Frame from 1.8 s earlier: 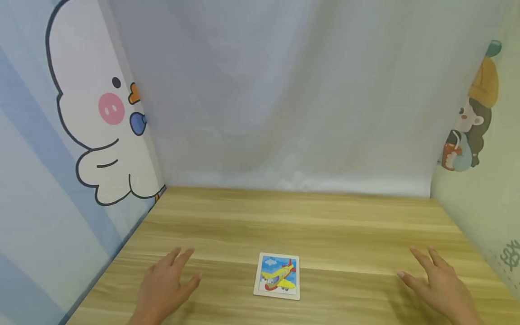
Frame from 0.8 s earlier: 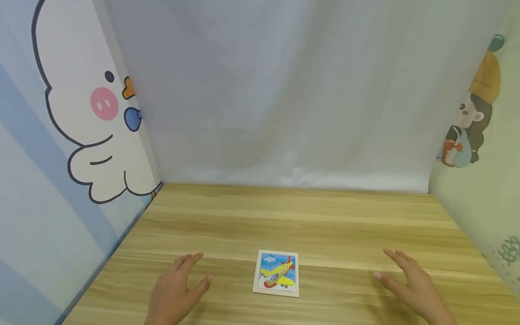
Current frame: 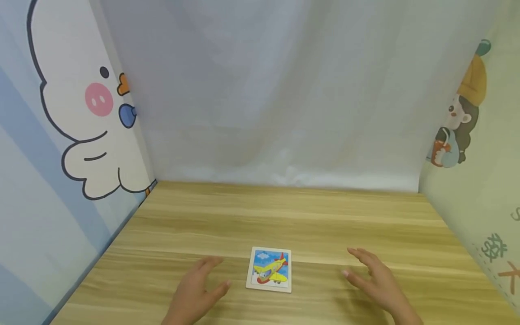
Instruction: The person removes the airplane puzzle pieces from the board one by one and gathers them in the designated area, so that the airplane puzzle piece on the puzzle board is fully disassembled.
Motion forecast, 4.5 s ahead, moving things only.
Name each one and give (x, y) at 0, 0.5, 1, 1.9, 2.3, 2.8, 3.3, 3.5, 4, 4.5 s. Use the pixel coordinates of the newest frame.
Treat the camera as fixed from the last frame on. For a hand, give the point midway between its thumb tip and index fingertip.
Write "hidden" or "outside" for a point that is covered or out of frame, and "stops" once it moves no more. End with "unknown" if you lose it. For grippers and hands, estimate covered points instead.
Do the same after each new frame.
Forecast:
left hand: (227, 263) (238, 266) (251, 265) (266, 273) (270, 279) (276, 282) (275, 286) (274, 286) unknown
right hand: (338, 254) (319, 252) (301, 247) (277, 246) (271, 245) (266, 241) (260, 244) (259, 245) (258, 250) (258, 252)

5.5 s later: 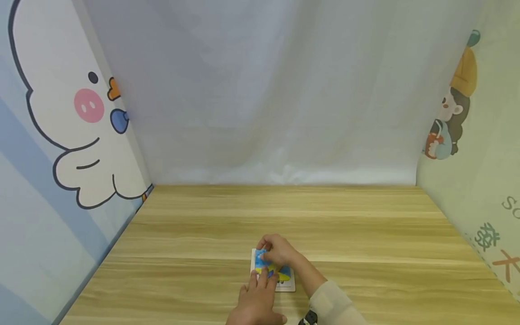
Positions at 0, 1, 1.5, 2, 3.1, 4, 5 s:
blue puzzle piece with white cloud: (261, 255) (270, 248) (278, 245) (286, 242) (299, 237) (297, 237) hidden
right hand: (257, 248) (267, 240) (275, 238) (282, 235) (295, 229) (293, 228) (278, 237)

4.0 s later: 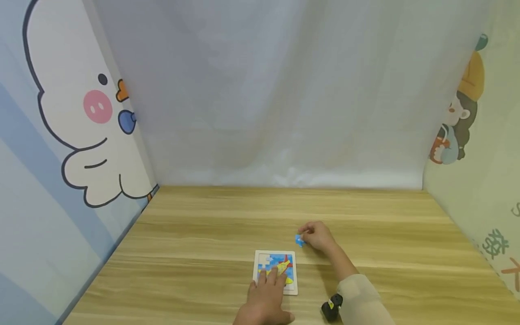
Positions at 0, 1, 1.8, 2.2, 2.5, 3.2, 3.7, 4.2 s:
right hand: (296, 230) (280, 239) (272, 250) stops

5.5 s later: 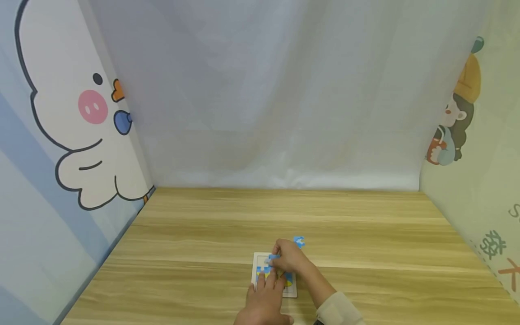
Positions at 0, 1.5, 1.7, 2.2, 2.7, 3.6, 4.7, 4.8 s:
blue sky puzzle piece with white tab: (273, 258) (280, 253) (285, 251) (297, 250) (305, 248) (316, 240) stops
right hand: (269, 254) (277, 245) (282, 244) (293, 242) (302, 241) (312, 233) stops

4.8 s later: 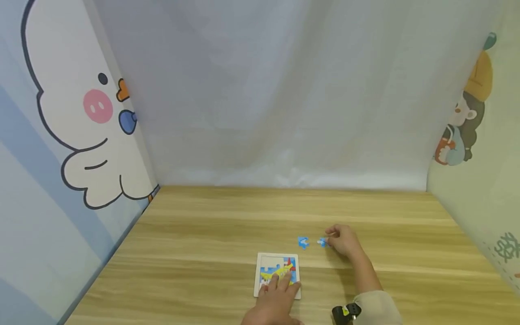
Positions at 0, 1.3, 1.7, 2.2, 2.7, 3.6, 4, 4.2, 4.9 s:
puzzle piece with red and yellow airplane tail: (289, 264) (289, 264) (289, 264) (289, 264) (289, 264) (290, 263) (289, 262) (290, 261) (298, 258)
right hand: (320, 233) (303, 243) (293, 247) (287, 253) (286, 258) (286, 258) (289, 255) (288, 253) (296, 249)

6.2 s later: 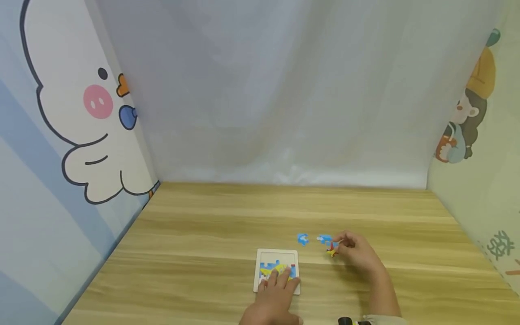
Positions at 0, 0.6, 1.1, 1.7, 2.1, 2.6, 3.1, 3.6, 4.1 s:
puzzle piece with red and yellow airplane tail: (332, 248) (345, 243) (345, 239) stops
right hand: (328, 241) (340, 236) (340, 233) (342, 233) (342, 230) (339, 239) (332, 246) (313, 247) (295, 246)

